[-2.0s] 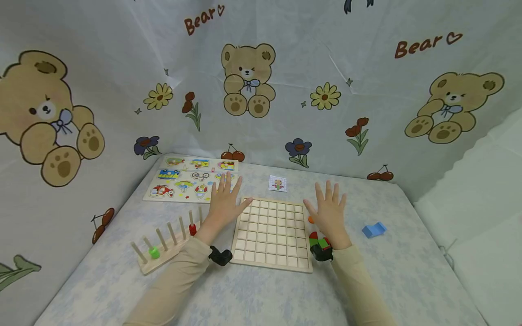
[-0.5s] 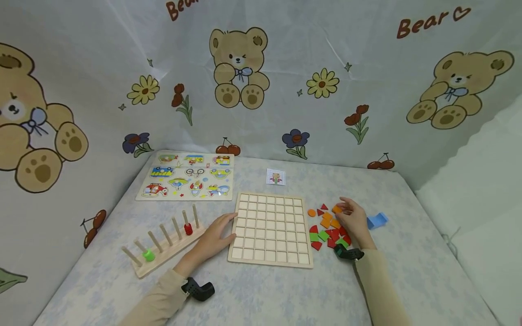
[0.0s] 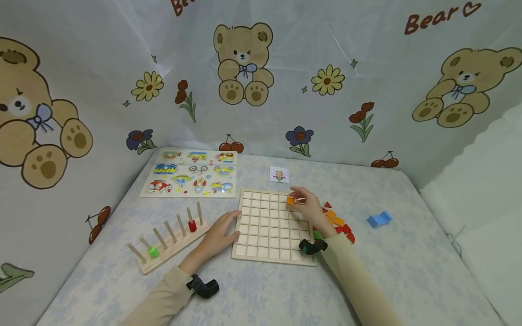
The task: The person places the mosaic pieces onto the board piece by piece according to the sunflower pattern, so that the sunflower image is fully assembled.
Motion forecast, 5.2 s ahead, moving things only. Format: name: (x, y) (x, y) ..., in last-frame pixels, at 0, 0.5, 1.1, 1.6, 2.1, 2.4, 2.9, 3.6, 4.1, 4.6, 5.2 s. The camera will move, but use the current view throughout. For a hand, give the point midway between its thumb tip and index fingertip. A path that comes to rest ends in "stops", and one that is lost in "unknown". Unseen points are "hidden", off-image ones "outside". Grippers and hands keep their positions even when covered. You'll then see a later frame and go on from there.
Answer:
orange square tile: (291, 201) (274, 204) stops
red triangle tile: (327, 205) (327, 205) (327, 205) (327, 205) (327, 204) (327, 200) (289, 204) (284, 206) stops
right hand: (294, 197) (276, 200) (291, 195) (333, 197) (331, 201) (327, 199) (290, 201) (287, 202) (320, 204) stops

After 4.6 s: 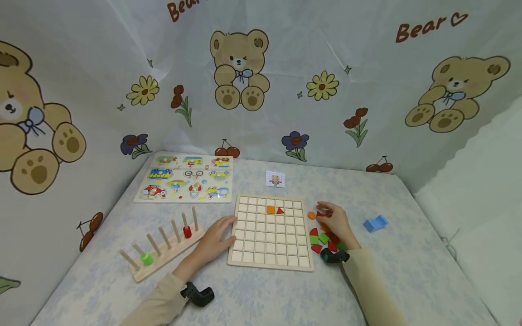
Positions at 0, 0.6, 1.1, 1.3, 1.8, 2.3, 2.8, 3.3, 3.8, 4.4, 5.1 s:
red triangle tile: (320, 214) (320, 210) (267, 206) (263, 207) stops
orange round tile: (312, 216) (312, 216) (312, 216) (312, 216) (312, 216) (312, 216) (312, 216) (312, 216) (275, 221) (269, 220) (270, 220)
right hand: (321, 210) (320, 208) (271, 203) (265, 205) (263, 206) (277, 202) (317, 215) (314, 214) (277, 219) (270, 219) (277, 215)

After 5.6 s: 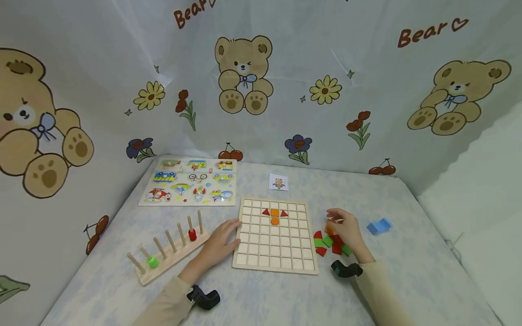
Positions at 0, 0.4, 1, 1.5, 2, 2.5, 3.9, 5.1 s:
orange square tile: (330, 225) (332, 223) (332, 221) (295, 217) (284, 221) stops
orange square tile: (339, 231) (339, 231) (339, 231) (339, 231) (339, 231) hidden (276, 219) (266, 218)
right hand: (329, 217) (338, 221) (338, 219) (302, 210) (288, 215) (315, 215) (286, 210) (321, 219)

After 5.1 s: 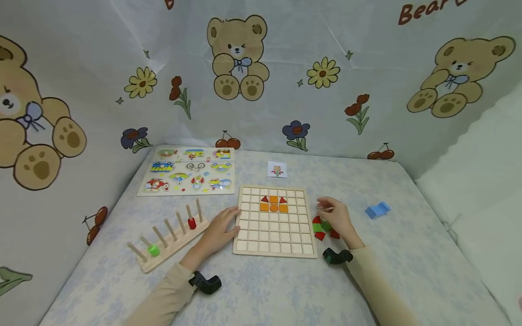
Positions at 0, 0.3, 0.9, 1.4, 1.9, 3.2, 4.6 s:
orange square tile: (326, 215) (326, 215) (289, 210) (274, 216) stops
red triangle tile: hidden (333, 223) (333, 223) (333, 223) hidden (339, 224) (284, 216)
right hand: (320, 207) (329, 212) (295, 203) (277, 212) (312, 212) (340, 220) (284, 215)

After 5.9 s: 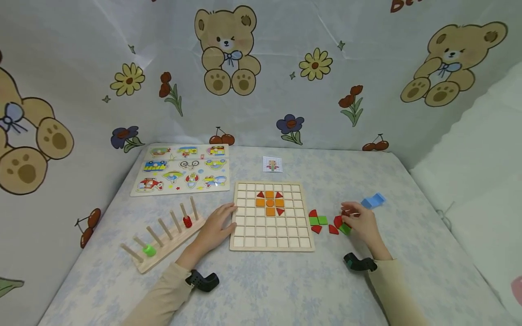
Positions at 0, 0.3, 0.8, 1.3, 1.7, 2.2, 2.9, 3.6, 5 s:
red triangle tile: (338, 219) (338, 219) (341, 219) (343, 218) (336, 211) (267, 208) (261, 211) stops
green square tile: (322, 220) (322, 220) (322, 220) (322, 220) (322, 220) (322, 220) (322, 220) (323, 220) (271, 221)
right hand: (345, 211) (354, 214) (343, 216) (345, 216) (337, 210) (270, 206) (265, 208) (325, 217) (292, 217)

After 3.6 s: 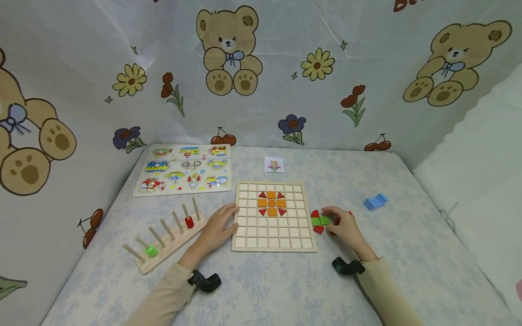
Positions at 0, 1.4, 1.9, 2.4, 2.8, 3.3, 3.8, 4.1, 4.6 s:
green square tile: (325, 220) (273, 221) stops
green square tile: (316, 221) hidden (316, 222) (317, 219) (289, 227) (274, 231) stops
green square tile: (348, 231) (348, 231) (348, 231) (348, 231) (348, 231) (348, 231) (348, 231) (349, 232) (315, 230)
right hand: (327, 217) (294, 218) (317, 222) (319, 219) (291, 227) (279, 230) (331, 224) (351, 230) (319, 228)

